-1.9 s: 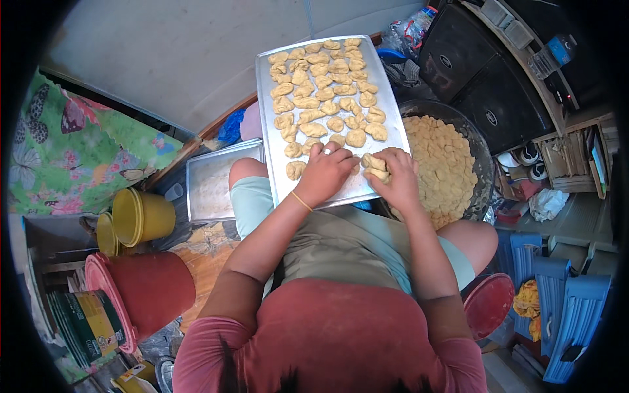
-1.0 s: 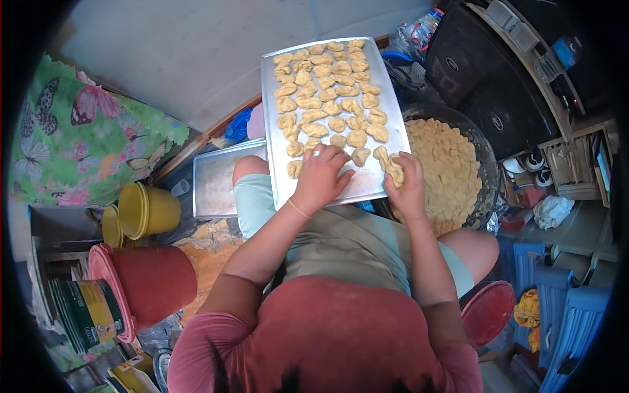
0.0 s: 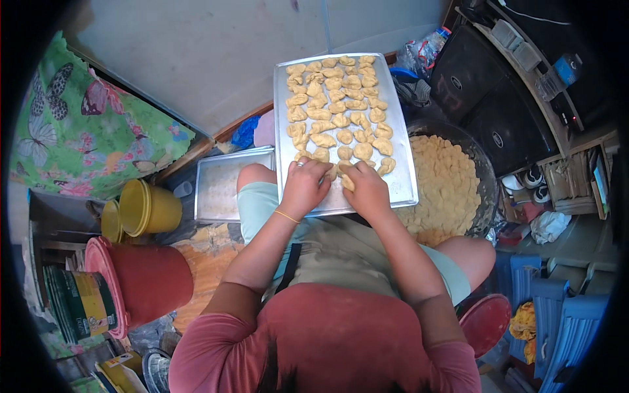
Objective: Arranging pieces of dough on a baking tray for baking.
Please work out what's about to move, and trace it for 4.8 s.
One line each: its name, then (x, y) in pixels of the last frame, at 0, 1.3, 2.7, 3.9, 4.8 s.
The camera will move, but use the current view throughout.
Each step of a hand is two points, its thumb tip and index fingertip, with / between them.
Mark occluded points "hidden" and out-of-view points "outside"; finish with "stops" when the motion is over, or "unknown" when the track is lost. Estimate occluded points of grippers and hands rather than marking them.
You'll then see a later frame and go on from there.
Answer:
left hand: (325, 179)/(329, 167) (320, 178)/(325, 171) (298, 103)/(295, 93) (299, 144)/(294, 132) (345, 182)/(346, 159)

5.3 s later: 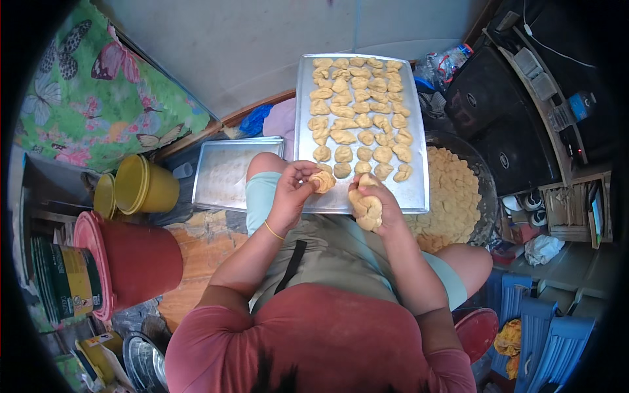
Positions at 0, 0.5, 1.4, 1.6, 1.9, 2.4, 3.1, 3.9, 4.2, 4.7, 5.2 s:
small handful of dough pieces: (367, 206) (362, 186) (364, 189) (376, 194) (402, 183) (408, 191) hidden hidden hidden hidden hidden
left hand: (318, 182)/(319, 173) (352, 197)/(351, 183) (345, 192)/(347, 178) (355, 197)/(359, 184) (371, 215)/(378, 205) (372, 200)/(377, 192) (347, 231)/(341, 231) (396, 212)/(403, 204) (389, 199)/(398, 185) (382, 199)/(390, 178) (348, 203)/(355, 194)
right hand: (361, 187)/(355, 178) (378, 165)/(374, 165) (362, 189)/(362, 175) (372, 191)/(376, 173) (398, 181)/(407, 167) (407, 191)/(418, 180) (383, 231)/(384, 230) (349, 237)/(351, 227) (352, 239)/(351, 230) (407, 204)/(410, 193) (378, 204)/(376, 195)

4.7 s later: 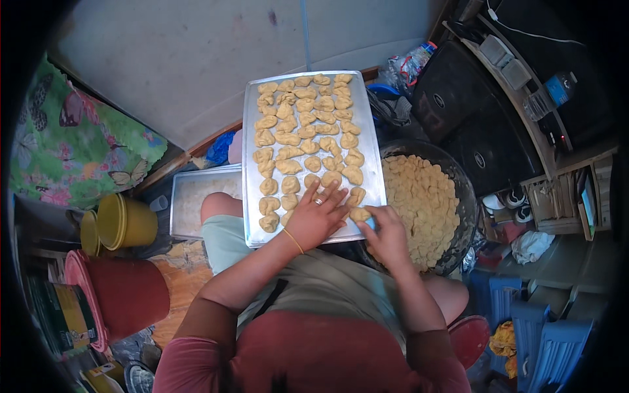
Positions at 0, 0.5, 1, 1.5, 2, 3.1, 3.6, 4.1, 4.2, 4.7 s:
stained metal baking tray: (200, 195) (200, 195) (200, 195) (200, 195) (200, 195) (167, 237) (137, 200) (318, 152) (310, 152) (311, 158)
left hand: (340, 223)/(347, 200) (305, 231)/(311, 221) (313, 182)/(310, 177) (349, 210)/(342, 177) (323, 175)/(309, 144) (156, 264)/(157, 260) (101, 303)/(98, 284) (255, 182)/(252, 165) (256, 183)/(253, 165) (186, 111)/(137, 76)
right hand: (367, 225)/(370, 213) (336, 229)/(333, 220) (340, 176)/(336, 168) (357, 180)/(361, 162) (328, 143)/(345, 120) (206, 223)/(207, 208) (199, 192)/(207, 163) (377, 158)/(390, 139) (376, 157)/(389, 140) (373, 36)/outside

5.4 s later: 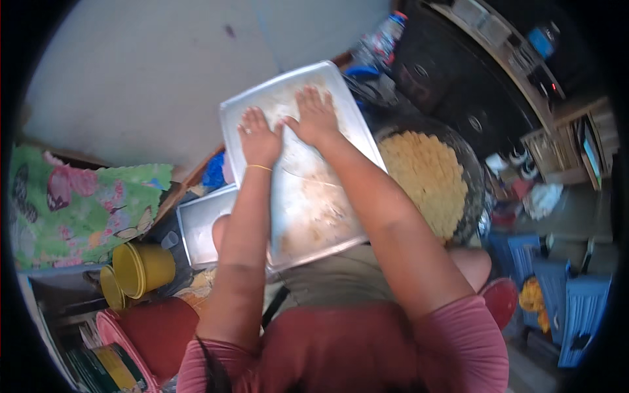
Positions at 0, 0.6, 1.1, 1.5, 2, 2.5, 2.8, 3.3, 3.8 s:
large clump of dough pieces: hidden hidden hidden hidden hidden (408, 235) (398, 238) (440, 193) (338, 115)
left hand: (278, 120)/(252, 107) (393, 220)/(387, 212) (365, 194)/(354, 189) (396, 231)/(388, 214) (394, 226)/(382, 209) (403, 227)/(386, 204) (394, 256)/(396, 225) (437, 199)/(428, 176) (347, 126)/(313, 87)
right hand: (285, 119)/(298, 91) (403, 212)/(420, 212) (370, 197)/(375, 178) (393, 176)/(402, 158) (407, 193)/(417, 175) (417, 220)/(424, 201) (403, 252)/(406, 226) (441, 198)/(443, 175) (354, 115)/(341, 80)

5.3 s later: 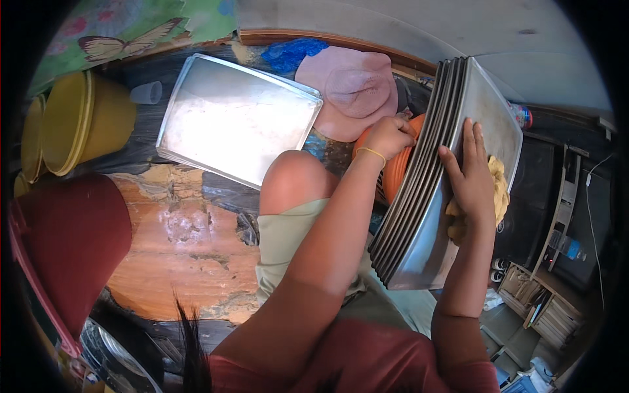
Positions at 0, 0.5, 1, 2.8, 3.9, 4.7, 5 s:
large clump of dough pieces: (488, 196) (488, 196) (488, 196) (488, 196) (488, 196) (469, 211) (470, 212)
left hand: (413, 142)/(416, 137) (425, 143)/(424, 142) (424, 145)/(425, 139) (427, 156)/(420, 148) (434, 167)/(430, 152) (439, 218)/(460, 180) (461, 122)/(468, 107)
right hand: (446, 151)/(474, 123) (452, 155)/(478, 127) (453, 154)/(478, 126) (452, 154)/(477, 127) (457, 153)/(473, 129) (460, 203)/(472, 177) (489, 142)/(489, 126)

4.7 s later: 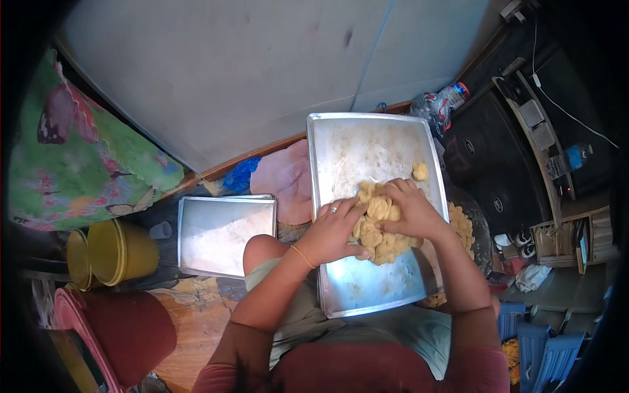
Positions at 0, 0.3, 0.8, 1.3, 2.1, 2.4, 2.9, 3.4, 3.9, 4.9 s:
dough piece: hidden (349, 149) (335, 138) (342, 126) (336, 125) (334, 125) (334, 125) (334, 125) (334, 125) hidden
dough piece: hidden hidden hidden hidden (400, 143) (402, 144) (409, 129) (415, 128) (415, 128) hidden
dough piece: hidden hidden hidden (372, 164) (372, 164) (372, 164) (372, 164) (369, 165) (342, 144) (355, 134)
left hand: (366, 244)/(366, 205) (342, 161)/(343, 145) (322, 137)/(327, 127) (334, 131)/(336, 115) (357, 124)/(362, 113) (370, 132)/(368, 119) (376, 133)/(378, 119) (363, 167)/(363, 150) (335, 154)/(334, 143) (349, 136)/(350, 129)
right hand: (384, 221)/(383, 194) (381, 154)/(377, 142) (368, 159)/(358, 139) (352, 122)/(350, 113) (389, 126)/(385, 118) (403, 150)/(396, 141) (405, 133)/(403, 123) (393, 156)/(391, 137) (362, 146)/(363, 130) (384, 138)/(386, 130)

